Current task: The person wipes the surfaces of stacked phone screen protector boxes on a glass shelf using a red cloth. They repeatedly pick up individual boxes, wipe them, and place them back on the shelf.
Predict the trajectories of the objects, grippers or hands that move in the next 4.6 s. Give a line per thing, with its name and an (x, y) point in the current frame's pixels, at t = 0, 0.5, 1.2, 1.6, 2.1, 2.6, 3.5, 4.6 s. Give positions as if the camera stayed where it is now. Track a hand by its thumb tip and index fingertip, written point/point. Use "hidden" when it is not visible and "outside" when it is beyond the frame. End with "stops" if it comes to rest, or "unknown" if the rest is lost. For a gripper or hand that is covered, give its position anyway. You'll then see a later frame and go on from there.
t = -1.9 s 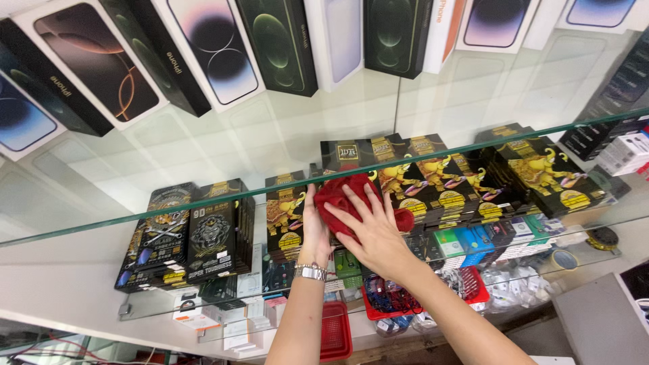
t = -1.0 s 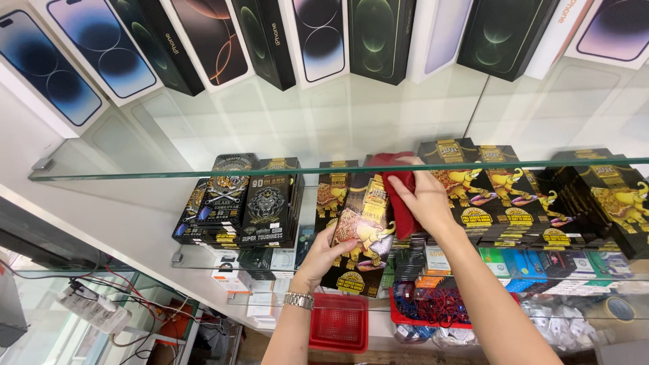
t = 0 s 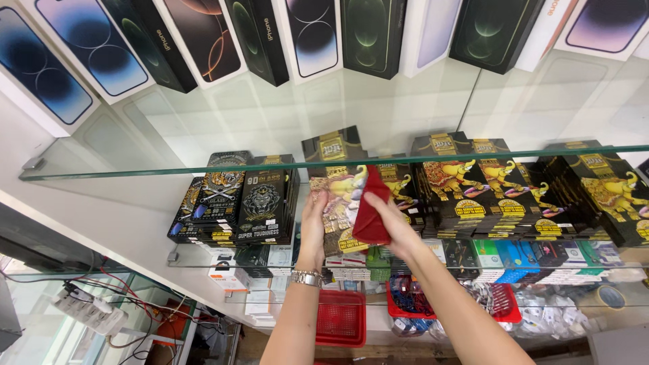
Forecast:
red cloth: (372, 211) (401, 186) (400, 203) (400, 203) (400, 203) (395, 202) (423, 207) (357, 212)
black and gold elephant box: (342, 191) (321, 196) (334, 193) (332, 190) (337, 194) (341, 193) (341, 193) hidden
black and gold elephant box: (399, 190) (399, 190) (399, 190) (399, 190) (399, 190) (399, 190) (433, 203) (348, 199)
left hand: (323, 193)/(326, 185) (306, 194)/(310, 186) (320, 193)/(312, 185) (321, 190)/(319, 184) (323, 187)/(306, 182) (369, 163)/(364, 154) (377, 186)/(401, 189) (309, 195)/(344, 191)
right hand: (369, 198)/(363, 193) (390, 207)/(399, 175) (338, 235)/(334, 208) (337, 230)/(333, 204) (362, 214)/(359, 188) (408, 201)/(406, 185) (393, 235)/(398, 201) (338, 242)/(333, 213)

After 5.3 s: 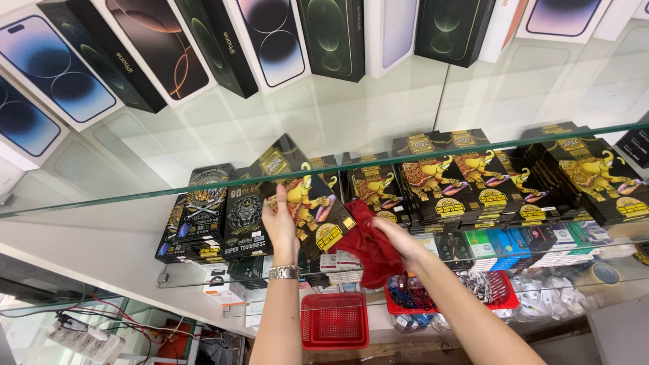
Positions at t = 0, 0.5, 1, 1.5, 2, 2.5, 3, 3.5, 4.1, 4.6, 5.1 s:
red cloth: (367, 243) (388, 208) (388, 208) (379, 212) (430, 185) (468, 188) (388, 166) (394, 185) (387, 201) (395, 186) (391, 194)
black and gold elephant box: (304, 195) (321, 200) (323, 196) (326, 190) (320, 190) (320, 190) (320, 190) (320, 190) hidden hidden hidden
black and gold elephant box: (376, 190) (376, 190) (376, 190) (376, 190) (376, 190) (378, 189) (396, 220) (346, 227) (329, 197) (339, 199) (315, 211)
left hand: (280, 187)/(283, 190) (303, 190)/(286, 184) (311, 187)/(298, 180) (320, 176)/(303, 162) (390, 162)/(385, 163) (417, 184)/(411, 186) (377, 196)/(382, 188) (335, 209)/(337, 204) (286, 193)/(301, 185) (310, 182)/(323, 185) (293, 197)/(286, 193)
right hand: (370, 219)/(355, 219) (330, 244)/(324, 201) (324, 238)/(323, 204) (377, 211)/(376, 175) (445, 182)/(443, 160) (476, 179)/(484, 165) (379, 189)/(372, 154) (388, 189)/(391, 157) (381, 225)/(383, 200) (394, 200)/(402, 177) (343, 219)/(340, 200)

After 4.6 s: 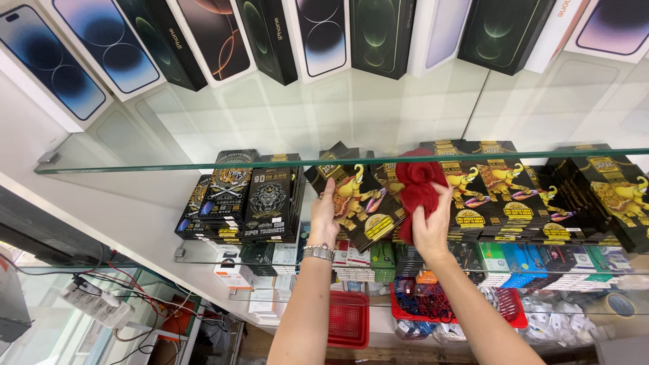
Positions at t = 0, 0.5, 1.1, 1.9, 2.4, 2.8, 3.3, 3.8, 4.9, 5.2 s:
red cloth: (418, 191) (410, 199) (410, 199) (410, 199) (402, 197) (504, 204) (424, 209) (450, 179) (423, 216) (447, 212)
black and gold elephant box: (357, 198) (333, 208) (339, 187) (338, 184) (346, 182) (346, 182) (346, 182) (346, 182) hidden hidden
black and gold elephant box: hidden (392, 179) (392, 179) (392, 179) (392, 179) (391, 191) (414, 221) (400, 241) (359, 192) (365, 201)
left hand: (331, 178)/(343, 183) (312, 191)/(305, 187) (321, 184)/(317, 178) (321, 183)/(313, 174) (384, 162)/(383, 152) (444, 186)/(423, 185) (389, 197)/(407, 200) (400, 231)/(403, 228) (349, 191)/(358, 186) (341, 195)/(351, 190)
right hand: (416, 204)/(427, 182) (361, 218)/(359, 199) (353, 195)/(363, 180) (353, 193)/(365, 177) (407, 208)/(403, 187) (513, 202)/(526, 184) (409, 251)/(405, 221) (447, 174)/(443, 151) (407, 242)/(415, 223) (445, 229)/(454, 210)

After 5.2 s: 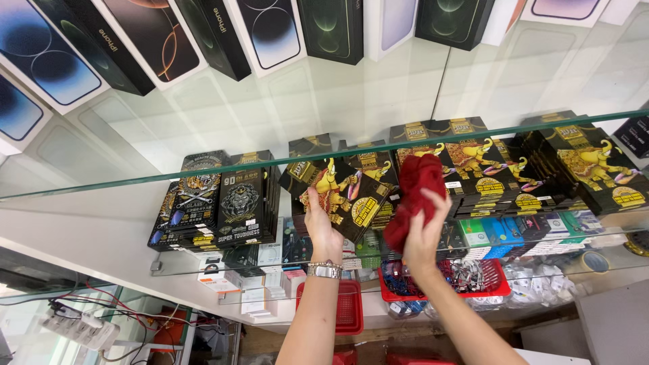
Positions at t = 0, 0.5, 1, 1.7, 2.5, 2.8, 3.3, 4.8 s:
red cloth: (415, 196) (400, 152) (390, 182) (390, 182) (380, 177) (374, 177) (384, 179) (384, 179)
black and gold elephant box: (338, 193) (343, 195) (309, 196) (317, 177) (313, 174) (313, 174) (313, 174) hidden
black 9D glass box: (242, 200) (242, 200) (242, 200) (242, 200) (242, 200) (242, 200) (242, 200) (311, 170)
left hand: (311, 190)/(322, 183) (317, 187)/(333, 183) (281, 191)/(280, 187) (299, 184)/(289, 171) (346, 167)/(347, 162) (283, 181)/(286, 174) (293, 190)/(286, 181) (294, 193)/(293, 189)
right hand: (415, 212)/(422, 192) (392, 178)/(393, 154) (335, 204)/(332, 186) (336, 188)/(341, 172) (392, 195)/(382, 169) (374, 196)/(375, 167) (333, 193)/(339, 173) (330, 192)/(336, 176)

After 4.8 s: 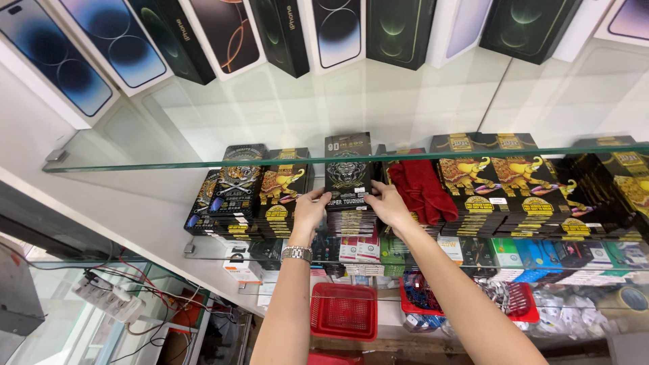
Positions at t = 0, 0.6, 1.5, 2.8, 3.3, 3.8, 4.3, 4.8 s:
red cloth: (421, 190) (421, 190) (424, 189) outside outside outside outside (629, 209)
black and gold elephant box: (635, 195) (635, 195) (635, 195) (635, 195) outside (639, 237) (606, 249) (586, 241)
left hand: (330, 193)/(328, 190) (332, 176)/(329, 171) (410, 170)/(412, 164) outside/(641, 216) (648, 201)/(635, 204) outside/(629, 194) (636, 231)/(621, 223) (597, 227)/(597, 212)
right hand: (365, 196)/(372, 181) (368, 189)/(376, 175) (426, 180)/(440, 152) outside outside outside outside (645, 219)/outside

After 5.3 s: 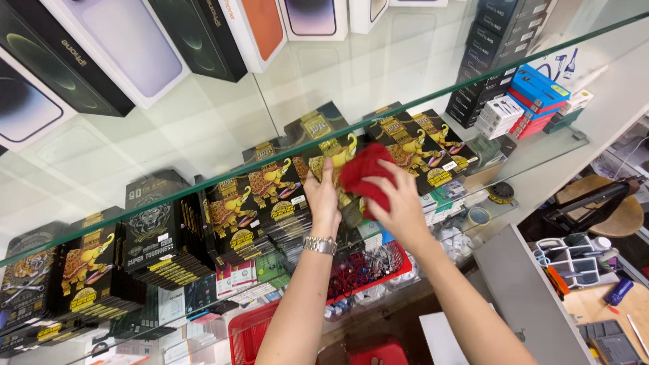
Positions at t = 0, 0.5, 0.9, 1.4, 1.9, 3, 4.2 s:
red cloth: (367, 174) (408, 172) (329, 155) (288, 184) (288, 184) (288, 184) (295, 181)
black and gold elephant box: (333, 157) (339, 183) (289, 196) (172, 235) (79, 297) (114, 288) hidden
left hand: (328, 162)/(324, 162) (324, 179)/(334, 180) (268, 193)/(264, 192) (152, 235)/(151, 232) (70, 296)/(91, 283) (112, 279)/(136, 270) (250, 194)/(260, 195)
right hand: (371, 198)/(373, 176) (405, 179)/(411, 164) (320, 174)/(332, 144) (205, 249)/(203, 233) (77, 329)/(97, 308) (120, 328)/(109, 305) (277, 205)/(280, 182)

